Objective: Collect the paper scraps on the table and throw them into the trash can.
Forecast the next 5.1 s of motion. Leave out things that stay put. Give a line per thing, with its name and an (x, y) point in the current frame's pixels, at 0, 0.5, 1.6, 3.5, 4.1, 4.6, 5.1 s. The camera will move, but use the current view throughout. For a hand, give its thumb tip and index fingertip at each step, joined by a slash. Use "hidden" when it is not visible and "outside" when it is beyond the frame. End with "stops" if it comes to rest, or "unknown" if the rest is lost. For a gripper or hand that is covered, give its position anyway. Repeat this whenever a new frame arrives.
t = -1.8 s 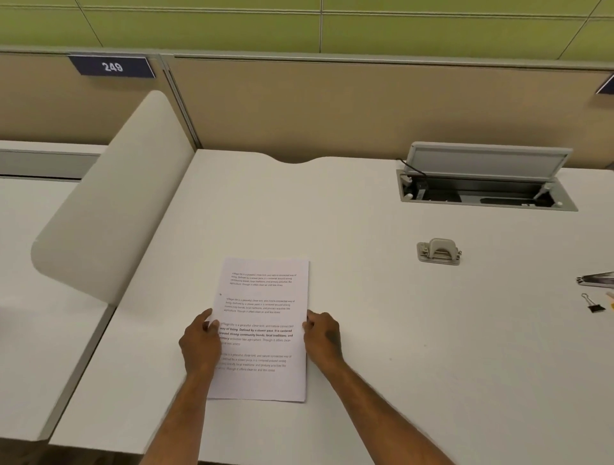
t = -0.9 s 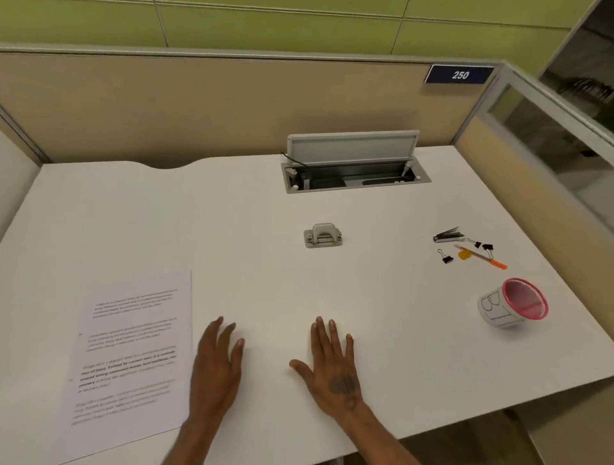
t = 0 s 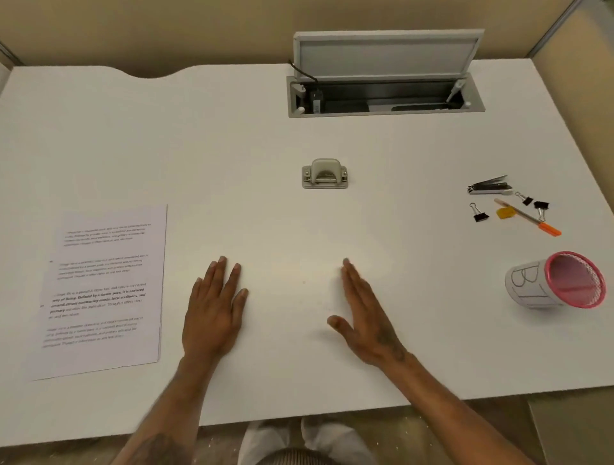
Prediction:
bunch of white paper scraps: hidden hidden (327, 281) (313, 285) (323, 284) (490, 268) (563, 286)
right hand: (327, 313)/(347, 266) (287, 305)/(340, 283) (302, 371)/(355, 342) (327, 297)/(324, 297) (334, 290)/(323, 283) (486, 271)/(497, 261) (613, 275)/(604, 267)

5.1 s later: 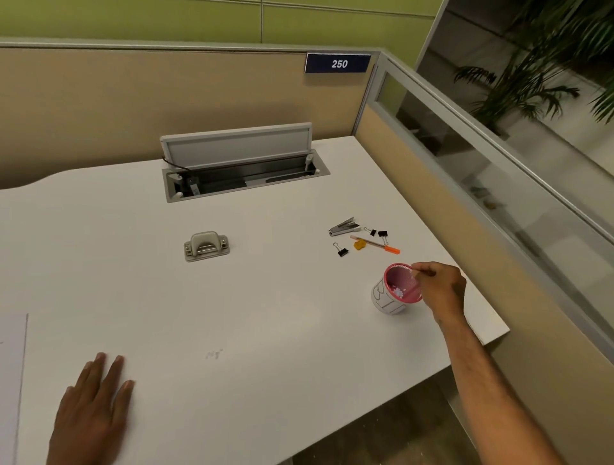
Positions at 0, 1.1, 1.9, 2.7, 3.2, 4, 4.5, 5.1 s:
small pinch of paper scraps: (214, 355) (214, 355) hidden (208, 351) (208, 357) (343, 297) (412, 272) hidden
right hand: (420, 273)/(415, 269) (318, 319)/(314, 309) (186, 388)/(218, 340) (207, 361)/(214, 346) (215, 351)/(209, 358) (339, 293)/(336, 293) (420, 269)/(413, 270) (416, 276)/(409, 274)

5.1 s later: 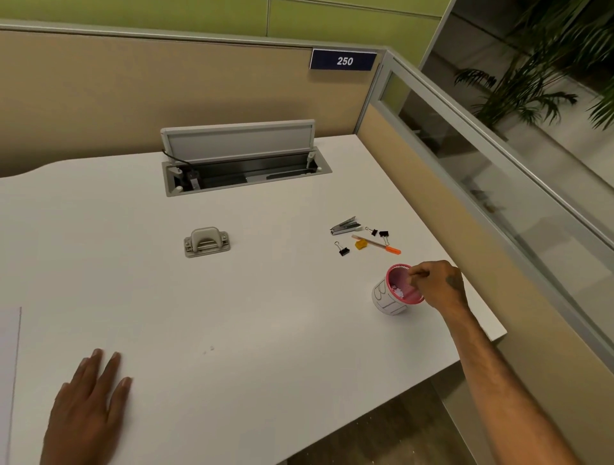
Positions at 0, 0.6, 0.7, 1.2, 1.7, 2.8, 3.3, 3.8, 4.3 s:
tiny white paper scraps: (209, 350) (209, 350) (209, 350) (207, 352) (205, 354) (253, 328) (411, 274) hidden hidden
right hand: (419, 277)/(411, 275) (409, 268)/(408, 267) (370, 280)/(370, 277) (185, 381)/(212, 334) (200, 365)/(207, 358) (252, 326)/(245, 327) (416, 273)/(409, 272) (421, 274)/(416, 273) (416, 278)/(419, 277)

